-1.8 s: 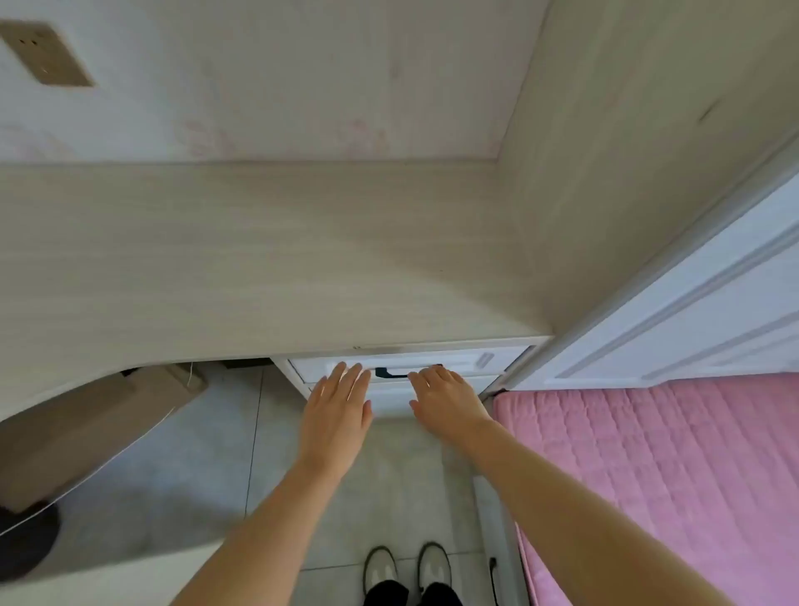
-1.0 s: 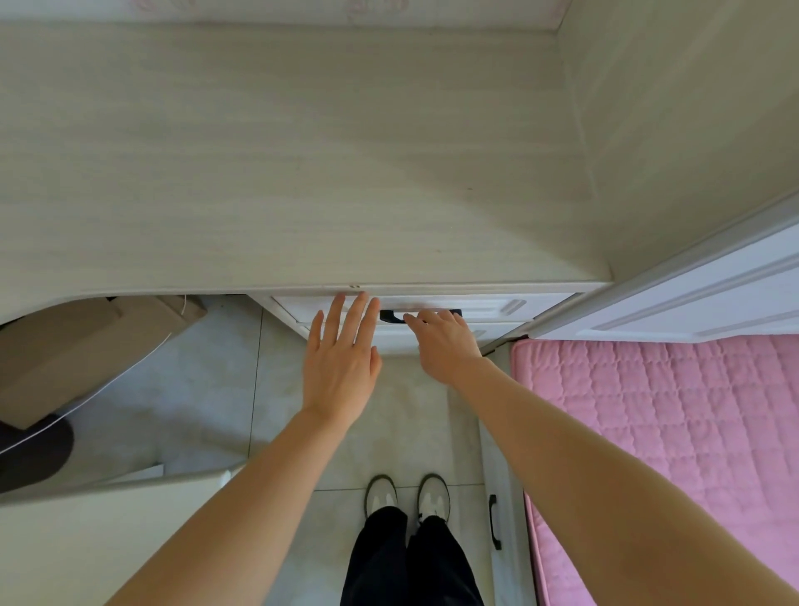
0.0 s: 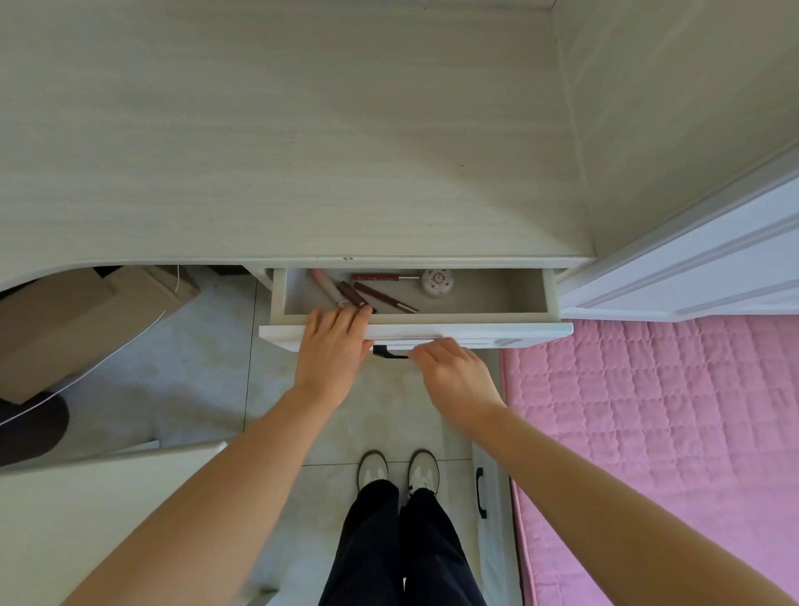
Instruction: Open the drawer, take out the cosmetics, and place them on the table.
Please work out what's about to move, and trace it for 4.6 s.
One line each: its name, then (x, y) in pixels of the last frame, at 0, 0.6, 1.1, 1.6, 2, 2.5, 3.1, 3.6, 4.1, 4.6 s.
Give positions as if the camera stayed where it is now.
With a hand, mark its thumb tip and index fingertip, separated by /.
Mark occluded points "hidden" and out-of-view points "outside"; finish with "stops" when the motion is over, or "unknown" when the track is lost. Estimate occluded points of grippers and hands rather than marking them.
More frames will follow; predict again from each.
white drawer with black handle: (416, 312) (415, 326) (415, 351) (414, 372) stops
round silver compact mirror with ring: hidden (356, 338) (356, 338) (356, 338) (356, 338) (369, 318) (357, 303) (350, 307) (267, 245) (196, 108)
rose-gold compact with blue pattern: hidden (477, 394) (477, 394) (477, 394) (477, 394) (457, 323) (441, 310) (432, 318) (364, 246) (307, 116)
left hand: (363, 345)/(360, 311) (363, 374)/(360, 340) (357, 434)/(364, 400) (356, 486)/(363, 451) (372, 436)/(359, 410) (353, 356)/(337, 318) (349, 355)/(342, 315) (363, 356)/(346, 310) (332, 320)/(302, 253) (261, 185)/(228, 117)
right hand: (446, 381)/(419, 357) (472, 371)/(456, 333) (483, 440)/(460, 402) (480, 481)/(460, 448) (454, 455)/(459, 416) (434, 362)/(449, 320) (424, 356)/(447, 323) (424, 366)/(443, 319) (378, 317)/(407, 255) (328, 192)/(354, 132)

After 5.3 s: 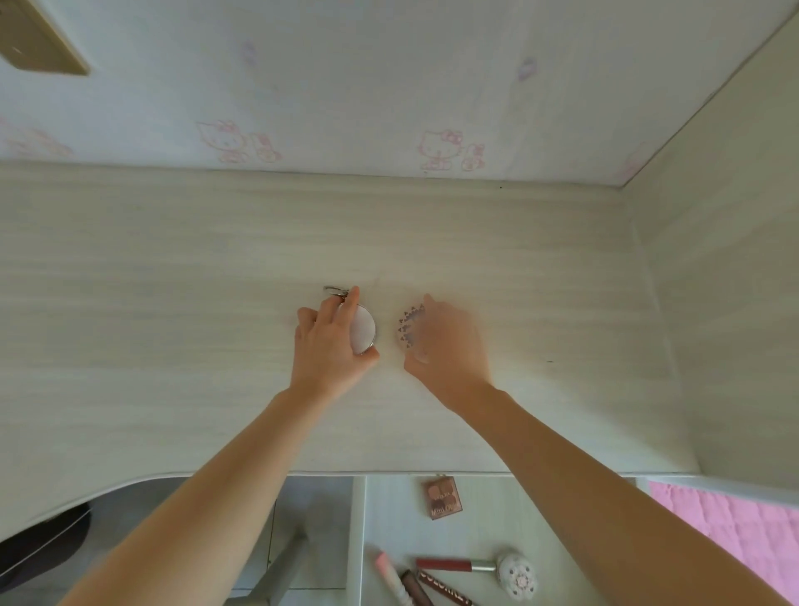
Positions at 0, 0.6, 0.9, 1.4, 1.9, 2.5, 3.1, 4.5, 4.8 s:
round silver compact mirror with ring: (356, 327) (353, 328) (349, 296) (353, 288) stops
rose-gold compact with blue pattern: (423, 329) (420, 328) (405, 300) (403, 286) stops
square brown eyeshadow palette: (442, 497) (442, 497) (442, 497) (442, 497) (442, 497) (442, 497) (447, 495) (436, 541) (388, 507)
round white floral cosmetic jar: (517, 576) (517, 576) (517, 576) (517, 576) (517, 576) (517, 576) (516, 573) (530, 565) (503, 524)
left hand: (371, 348)/(352, 288) (366, 352)/(344, 310) (363, 317)/(346, 280) (361, 314)/(346, 272) (382, 399)/(384, 362) (454, 546)/(458, 518) (446, 500)/(434, 467) (431, 539)/(432, 515) (381, 496)/(391, 478)
right hand: (412, 353)/(432, 298) (403, 345)/(428, 300) (393, 316)/(408, 273) (398, 313)/(407, 263) (446, 404)/(458, 353) (521, 574)/(523, 528) (510, 576)/(524, 544) (514, 565)/(520, 536) (494, 515)/(502, 484)

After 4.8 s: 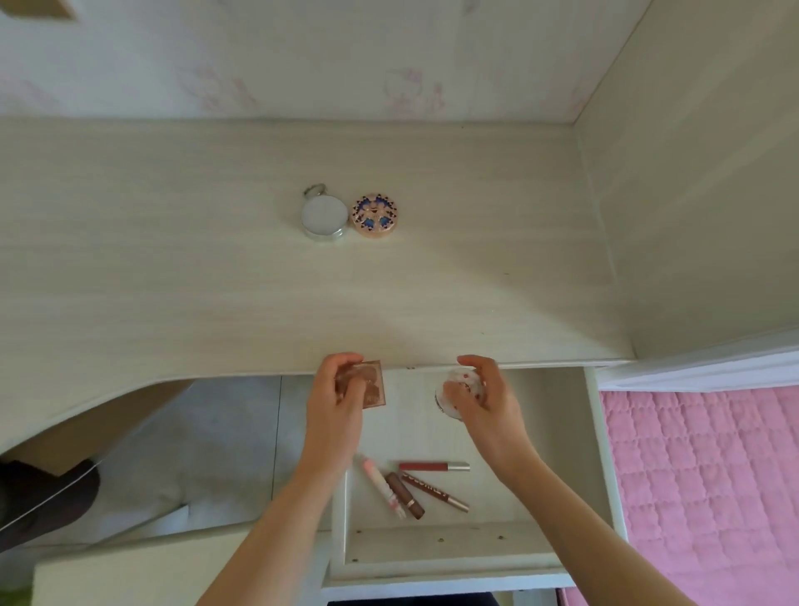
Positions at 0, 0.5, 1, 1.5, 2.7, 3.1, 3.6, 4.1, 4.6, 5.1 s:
square brown eyeshadow palette: (362, 384) (341, 305) (338, 296) (336, 293) (332, 262) stops
round white floral cosmetic jar: (459, 392) (395, 287) (385, 286) (383, 284) (375, 252) stops
pair of pink and brown lipsticks: (393, 491) (393, 491) (393, 491) (393, 491) (393, 491) (393, 491) (393, 491) (401, 503) (401, 499) (413, 481)
pair of slim red-brown lip pencils: (433, 479) (433, 479) (433, 479) (433, 479) (433, 479) (433, 479) (433, 479) (424, 476) (428, 475) (455, 467)
left hand: (356, 376)/(363, 360) (334, 293)/(337, 282) (333, 285)/(333, 273) (348, 315)/(339, 287) (340, 289)/(330, 263) (348, 355)/(353, 334) (396, 471)/(404, 450) (388, 492)/(392, 475) (387, 491)/(397, 465) (403, 487)/(412, 476)
right hand: (451, 383)/(458, 360) (381, 289)/(394, 265) (377, 286)/(385, 259) (367, 304)/(391, 261) (375, 279)/(391, 234) (420, 345)/(426, 308) (461, 460)/(453, 432) (440, 476)/(434, 455) (462, 484)/(443, 460) (470, 472)/(468, 462)

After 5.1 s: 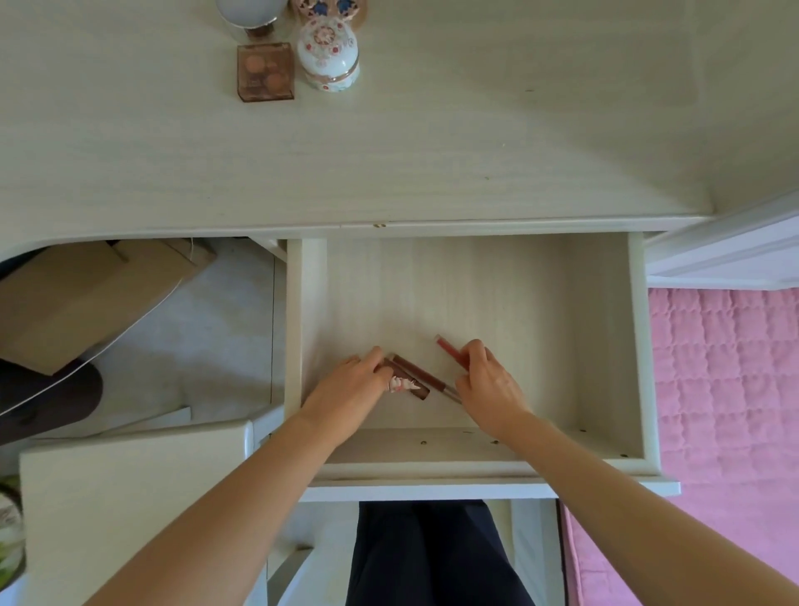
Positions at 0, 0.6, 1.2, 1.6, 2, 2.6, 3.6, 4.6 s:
pair of pink and brown lipsticks: (399, 382) (411, 384) (403, 378) (404, 367) (405, 367) (420, 233) (420, 51) (415, 39)
pair of slim red-brown lip pencils: (447, 366) (435, 365) (449, 365) (468, 359) (504, 361) (515, 259) (474, 55) (460, 53)
left hand: (381, 385)/(393, 373) (365, 412)/(387, 392) (389, 379)/(392, 370) (409, 382)/(410, 378) (424, 363)/(422, 388) (437, 212)/(439, 226) (432, 42)/(415, 58) (400, 33)/(382, 24)
right hand: (464, 371)/(463, 360) (426, 382)/(441, 358) (454, 383)/(464, 369) (468, 379)/(473, 366) (498, 379)/(495, 371) (493, 262)/(489, 253) (467, 57)/(470, 61) (478, 35)/(479, 42)

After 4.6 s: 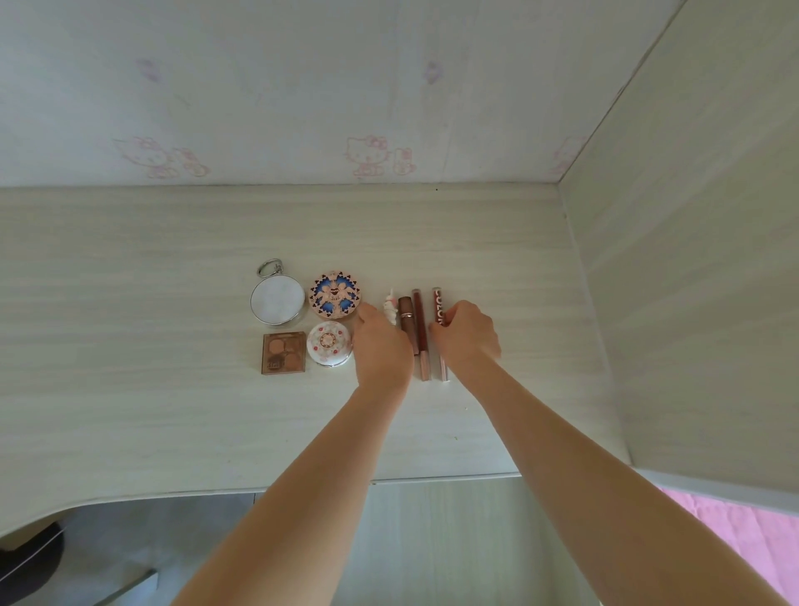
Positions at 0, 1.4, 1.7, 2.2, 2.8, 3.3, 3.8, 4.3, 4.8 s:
white drawer with black handle: (449, 550) (449, 550) (449, 550) (438, 550) (441, 558) (443, 534) (440, 515) (438, 498) (440, 503)
left hand: (387, 326)/(374, 314) (395, 558)/(392, 509) outside outside outside outside outside/(403, 573) (378, 571)/(397, 531) (359, 545)/(366, 553)
right hand: (444, 323)/(445, 322) (496, 546)/(493, 506) outside outside outside outside outside/(493, 562) (540, 558)/(489, 512) (543, 538)/(534, 540)

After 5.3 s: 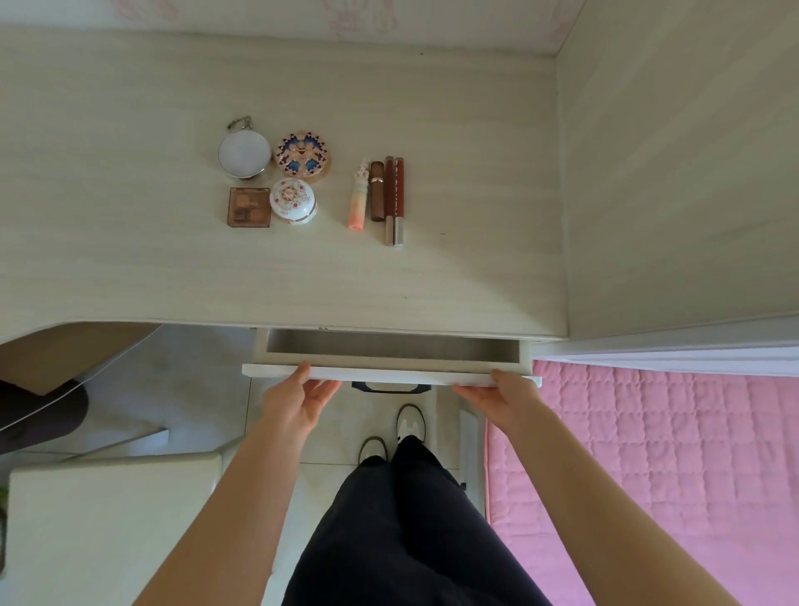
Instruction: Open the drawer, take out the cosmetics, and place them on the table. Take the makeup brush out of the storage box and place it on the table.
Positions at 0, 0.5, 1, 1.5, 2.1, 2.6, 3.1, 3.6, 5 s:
white drawer with black handle: (392, 360) (393, 347) (395, 344) (407, 347) (407, 347) (407, 347) (407, 347) hidden hidden
left hand: (314, 366)/(317, 366) (309, 336)/(318, 336) (303, 335)/(310, 335) (317, 329)/(341, 339) (448, 384)/(458, 372) (487, 591)/(518, 567) outside outside outside
right hand: (484, 377)/(484, 368) (483, 347)/(483, 339) (490, 354)/(483, 347) (490, 355)/(483, 343) (502, 445)/(514, 434) outside outside outside outside

